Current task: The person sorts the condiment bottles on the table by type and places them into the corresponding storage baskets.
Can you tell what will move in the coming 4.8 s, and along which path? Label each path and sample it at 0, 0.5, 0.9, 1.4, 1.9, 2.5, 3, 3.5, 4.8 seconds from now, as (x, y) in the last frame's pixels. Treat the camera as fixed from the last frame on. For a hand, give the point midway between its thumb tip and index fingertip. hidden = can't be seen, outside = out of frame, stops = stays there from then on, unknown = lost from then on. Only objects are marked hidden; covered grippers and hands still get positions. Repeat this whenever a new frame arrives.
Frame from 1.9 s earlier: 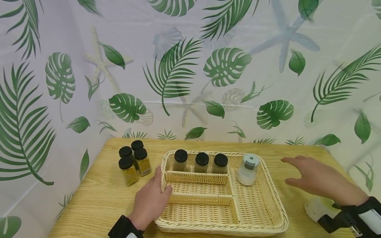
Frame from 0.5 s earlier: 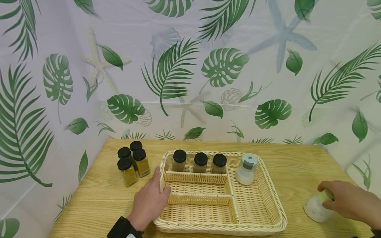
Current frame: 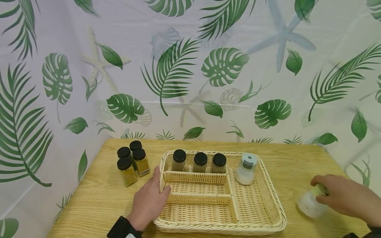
white shaker with pale green lid: (314, 201) (304, 189) (289, 185) (269, 186) (256, 195) (252, 199) stops
right hand: (308, 188) (298, 179) (285, 175) (265, 175) (254, 184) (248, 186) (250, 181) (270, 172) (262, 165)

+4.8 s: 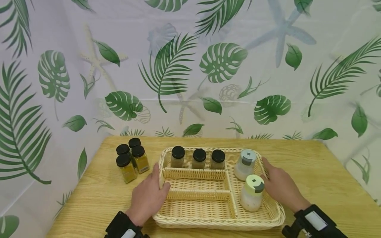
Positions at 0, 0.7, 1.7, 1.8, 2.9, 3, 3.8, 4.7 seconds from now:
black-lidded jar of yellow spice: (141, 160) (141, 160) (144, 162) (144, 162) (147, 154) (147, 153) (184, 166) (212, 175)
left hand: (171, 167) (164, 156) (151, 148) (151, 149) (153, 146) (154, 145) (192, 155) (219, 165)

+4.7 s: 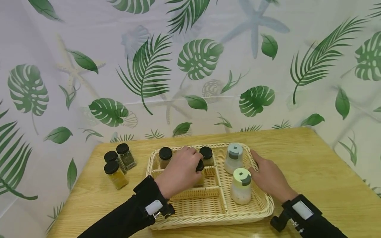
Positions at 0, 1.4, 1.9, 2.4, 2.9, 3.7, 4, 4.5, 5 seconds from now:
black-lidded jar of yellow spice: (116, 175) (116, 175) (116, 175) (117, 176) (118, 177) (120, 177) (121, 177) (125, 172) (132, 162)
left hand: (205, 162) (203, 159) (171, 153) (140, 156) (130, 162) (128, 162) (130, 163) (133, 157) (140, 149)

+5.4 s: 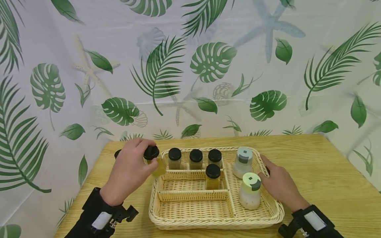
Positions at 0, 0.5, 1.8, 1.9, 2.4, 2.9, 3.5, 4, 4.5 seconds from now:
black-lidded jar of yellow spice: (155, 162) (171, 169) (177, 178) stops
left hand: (165, 149) (179, 156) (185, 166) (185, 166) (186, 165) (173, 153) (150, 145) (146, 143) (146, 144)

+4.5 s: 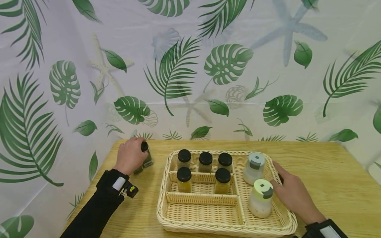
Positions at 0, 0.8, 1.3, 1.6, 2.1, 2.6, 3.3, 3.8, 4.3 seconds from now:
black-lidded jar of green herbs: (146, 155) (147, 154) (154, 152) (157, 151) (166, 155) (179, 163) (197, 177) (211, 191) (222, 201)
left hand: (155, 144) (156, 143) (163, 141) (166, 140) (174, 142) (188, 151) (204, 164) (219, 179) (228, 187)

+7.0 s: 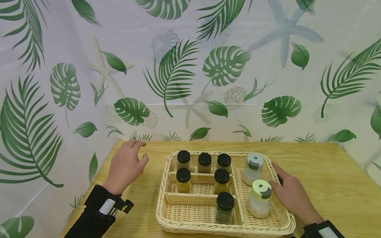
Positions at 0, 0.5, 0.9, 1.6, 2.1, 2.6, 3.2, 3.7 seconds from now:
black-lidded jar of green herbs: (136, 162) (136, 163) (137, 163) (137, 163) (143, 160) (152, 161) (162, 173) (171, 188)
left hand: (155, 147) (146, 147) (146, 149) (147, 148) (154, 147) (162, 147) (171, 157) (181, 172)

